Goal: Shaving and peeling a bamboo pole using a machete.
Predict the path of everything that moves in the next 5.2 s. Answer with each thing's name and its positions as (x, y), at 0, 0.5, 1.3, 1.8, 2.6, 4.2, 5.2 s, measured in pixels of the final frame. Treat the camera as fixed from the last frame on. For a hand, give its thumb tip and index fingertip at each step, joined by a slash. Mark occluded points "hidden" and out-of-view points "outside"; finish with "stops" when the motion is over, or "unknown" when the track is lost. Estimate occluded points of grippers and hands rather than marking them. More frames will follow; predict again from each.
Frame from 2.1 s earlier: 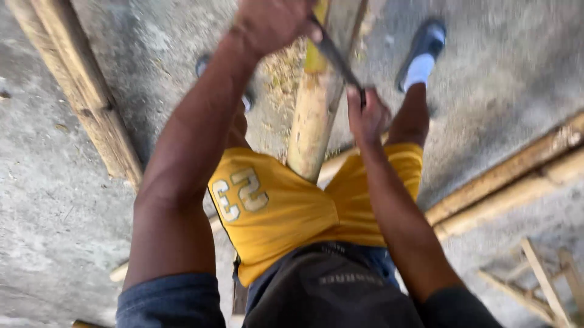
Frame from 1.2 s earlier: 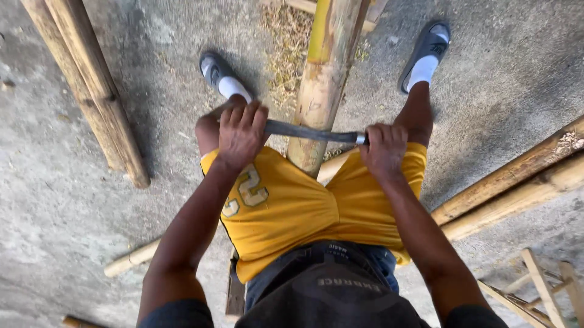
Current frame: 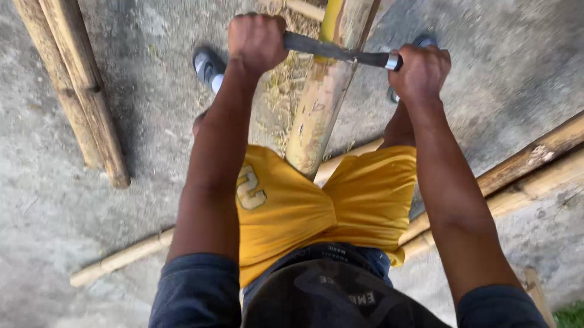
machete with black handle: (339, 53) (334, 108) (329, 106) (341, 84) (341, 113) (364, 43) (354, 177)
left hand: (280, 32)/(271, 46) (284, 79)/(275, 88) (290, 65)/(271, 80) (303, 40)/(285, 45) (292, 107)/(286, 110) (310, 26)/(301, 41) (308, 176)/(302, 173)
right hand: (395, 71)/(400, 70) (382, 125)/(384, 113) (369, 113)/(374, 121) (374, 114)/(379, 120) (390, 110)/(394, 110) unknown

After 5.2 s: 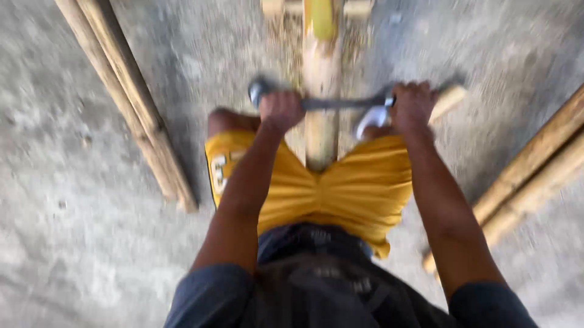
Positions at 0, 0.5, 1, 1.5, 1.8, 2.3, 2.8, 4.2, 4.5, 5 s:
machete with black handle: (345, 104) (349, 109) (346, 140) (345, 116) (341, 91) (339, 98) (339, 77) (342, 116) (341, 132) (355, 131)
left hand: (299, 112)/(294, 111) (302, 96)/(295, 100) (295, 131)/(291, 136) (297, 99)/(291, 101) (294, 80)/(289, 82) (296, 71)/(286, 77) (301, 58)/(287, 60) (296, 95)/(292, 95) (296, 129)/(292, 126) (302, 129)/(296, 128)
right hand: (394, 110)/(394, 101) (401, 106)/(399, 99) (398, 141)/(398, 132) (396, 117)/(399, 115) (397, 103)/(399, 104) (401, 97)/(402, 105) (390, 97)/(394, 93) (391, 121)/(393, 112) (382, 141)/(387, 121) (389, 181)/(398, 165)

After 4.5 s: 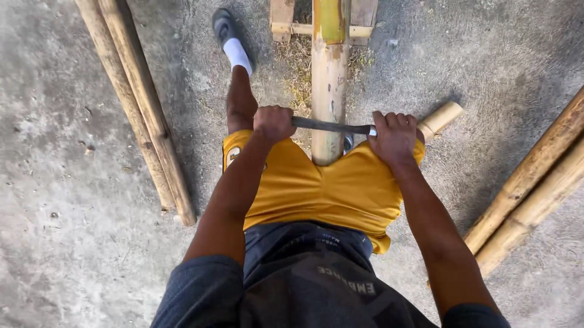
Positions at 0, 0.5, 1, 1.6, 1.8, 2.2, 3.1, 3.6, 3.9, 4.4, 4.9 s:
machete with black handle: (334, 127) (347, 126) (355, 56) (357, 48) (350, 74) (351, 51) (344, 63) (342, 82) (343, 60) (342, 75) (339, 56)
left hand: (291, 122)/(287, 121) (297, 123)/(291, 122) (303, 61)/(295, 63) (305, 54)/(298, 59) (306, 59)/(298, 61) (306, 50)/(293, 58) (299, 58)/(294, 60) (300, 67)/(292, 72) (306, 54)/(292, 59) (306, 57)/(293, 61) (302, 48)/(294, 51)
right hand: (373, 136)/(377, 116) (377, 163)/(386, 149) (406, 145)/(418, 127) (382, 58)/(397, 39) (387, 61)/(394, 66) (389, 58)/(393, 64) (386, 58)/(387, 67) (382, 68)/(384, 74) (382, 63)/(385, 65) (382, 70)/(388, 76) (378, 68)/(381, 69)

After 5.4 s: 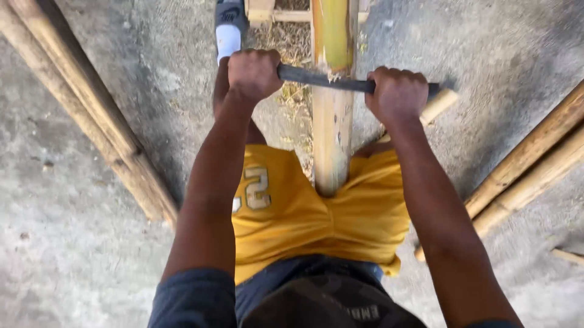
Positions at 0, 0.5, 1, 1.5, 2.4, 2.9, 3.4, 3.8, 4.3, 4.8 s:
machete with black handle: (327, 80) (333, 78) (334, 72) (332, 87) (332, 68) (329, 85) (331, 89) (330, 83) (332, 75) (338, 61)
left hand: (275, 54)/(267, 63) (284, 66)/(277, 70) (283, 59)/(278, 59) (284, 73)/(272, 80) (285, 67)/(277, 66) (286, 71)/(273, 70) (287, 79)/(276, 76) (288, 68)/(275, 72) (285, 76)/(276, 73) (284, 62)/(274, 66)
right hand: (371, 74)/(375, 73) (375, 79)/(376, 82) (378, 68)/(379, 66) (371, 82)/(375, 87) (369, 79)/(370, 78) (368, 80)/(369, 79) (366, 87)/(366, 87) (365, 82)/(366, 82) (368, 77)/(370, 77) (376, 72)/(376, 69)

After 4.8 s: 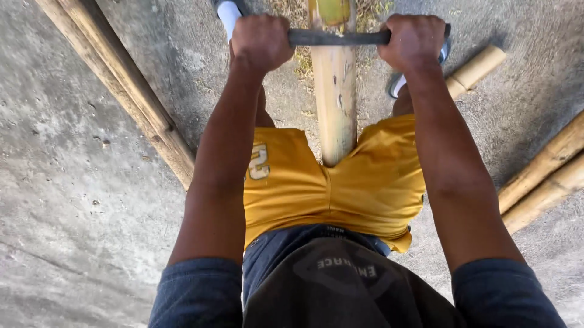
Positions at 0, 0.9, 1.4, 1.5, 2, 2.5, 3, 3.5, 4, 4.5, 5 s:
machete with black handle: (339, 38) (334, 54) (336, 53) (338, 71) (330, 60) (331, 89) (318, 41) (334, 51) (326, 34) (333, 88) (332, 68)
left hand: (283, 43)/(274, 48) (274, 39)/(267, 44) (287, 43)/(275, 56) (287, 64)/(277, 71) (278, 48)/(267, 62) (281, 84)/(276, 91) (264, 45)/(255, 54) (284, 61)/(272, 70) (271, 37)/(265, 47) (280, 81)/(273, 90) (279, 72)/(269, 76)
right hand: (383, 47)/(383, 44) (387, 35)/(392, 35) (387, 46)/(391, 53) (387, 68)/(388, 70) (385, 42)/(391, 52) (382, 62)/(389, 58) (372, 14)/(378, 21) (386, 56)/(400, 51) unknown

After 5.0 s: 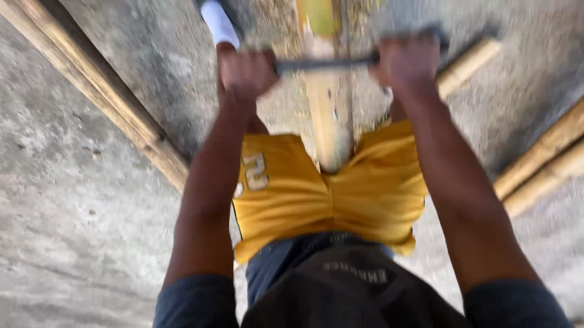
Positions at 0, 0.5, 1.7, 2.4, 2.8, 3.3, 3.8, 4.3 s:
machete with black handle: (327, 64) (326, 55) (333, 82) (327, 64) (331, 131) outside (304, 50) (323, 106)
left hand: (273, 71)/(263, 76) (274, 63)/(263, 66) (283, 88)/(274, 94) (276, 65)/(267, 68) (283, 128)/(276, 130) outside/(235, 10) unknown
right hand: (374, 63)/(380, 61) (371, 60)/(378, 63) (374, 88)/(375, 88) (370, 67)/(373, 67) (370, 123)/(372, 126) (362, 4)/(361, 1) (361, 18)/(358, 14) (362, 95)/(363, 96)

